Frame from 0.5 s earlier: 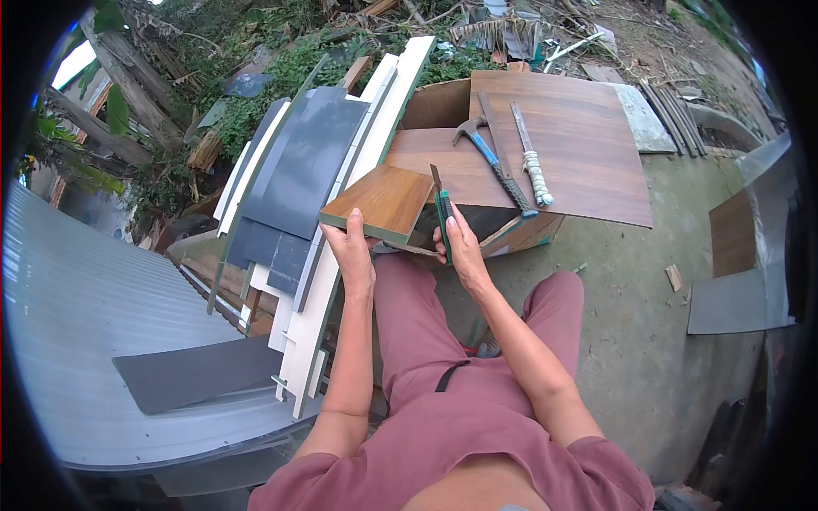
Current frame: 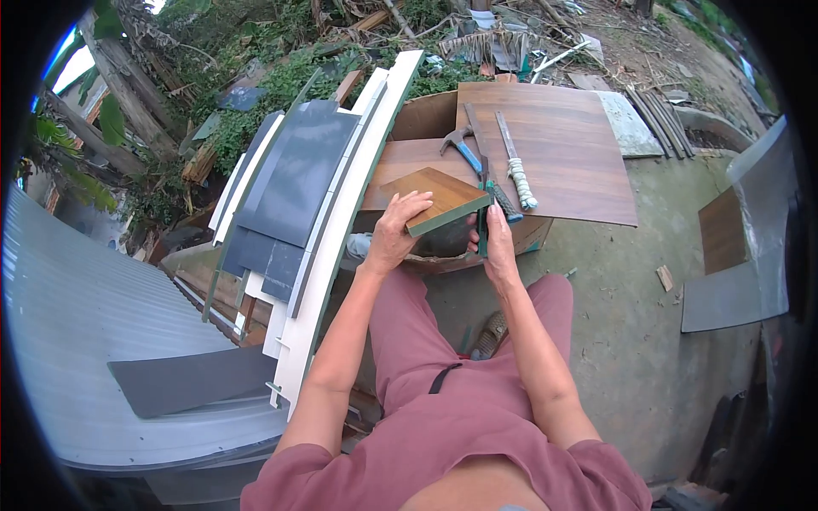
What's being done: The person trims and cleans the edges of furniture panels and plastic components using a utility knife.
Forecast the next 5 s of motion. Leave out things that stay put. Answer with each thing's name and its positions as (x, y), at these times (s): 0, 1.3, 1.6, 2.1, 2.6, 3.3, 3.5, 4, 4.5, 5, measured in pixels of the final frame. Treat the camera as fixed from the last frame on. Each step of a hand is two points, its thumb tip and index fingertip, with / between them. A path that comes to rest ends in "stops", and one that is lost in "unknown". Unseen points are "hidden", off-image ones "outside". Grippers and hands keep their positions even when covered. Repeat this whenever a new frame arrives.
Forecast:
small brown wood panel with green edges: (437, 198) (419, 199) (386, 200) (377, 205) (359, 199) (267, 188) (263, 167) (258, 168) stops
green and black utility knife: (483, 217) (518, 183) (447, 196) (435, 208) (439, 207) (550, 309) (542, 322) (537, 331) (529, 324) (554, 240)
left hand: (427, 225)/(432, 199) (416, 217)/(410, 192) (365, 216)/(357, 199) (350, 219)/(344, 204) (344, 218)/(337, 208) (249, 216)/(265, 211) (246, 190)/(260, 191) (248, 189)/(266, 180) (275, 161)/(294, 161) (457, 289)/(468, 300)
right hand: (493, 207)/(477, 204) (517, 193)/(523, 165) (458, 209)/(448, 184) (438, 220)/(436, 202) (443, 215)/(443, 205) (556, 311)/(551, 297) (547, 324)/(541, 314) (538, 332)/(536, 319) (531, 325)/(528, 311) (545, 254)/(556, 235)

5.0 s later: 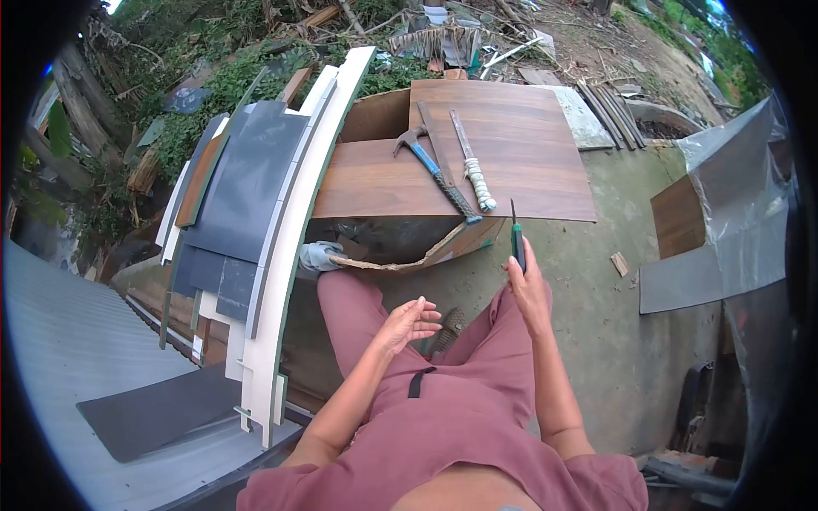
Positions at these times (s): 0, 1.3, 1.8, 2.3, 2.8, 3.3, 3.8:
green and black utility knife: (518, 243) (429, 157) (469, 141) (527, 161) (538, 164) stops
blue-handled claw hammer with metal file: (436, 171) (424, 160) (466, 147) (517, 152) (524, 166) stops
long knife with white wrapped handle: (470, 161) (470, 161) (470, 161) (470, 161) (498, 157) (489, 156) (557, 179)
left hand: (422, 298)/(432, 308) (400, 322)/(412, 322) unknown
right hand: (511, 258)/(520, 238) (433, 175)/(441, 148) (466, 158)/(482, 138) (488, 153)/(507, 127) (499, 172)/(498, 154) (494, 173)/(491, 154) (564, 186)/(564, 177)

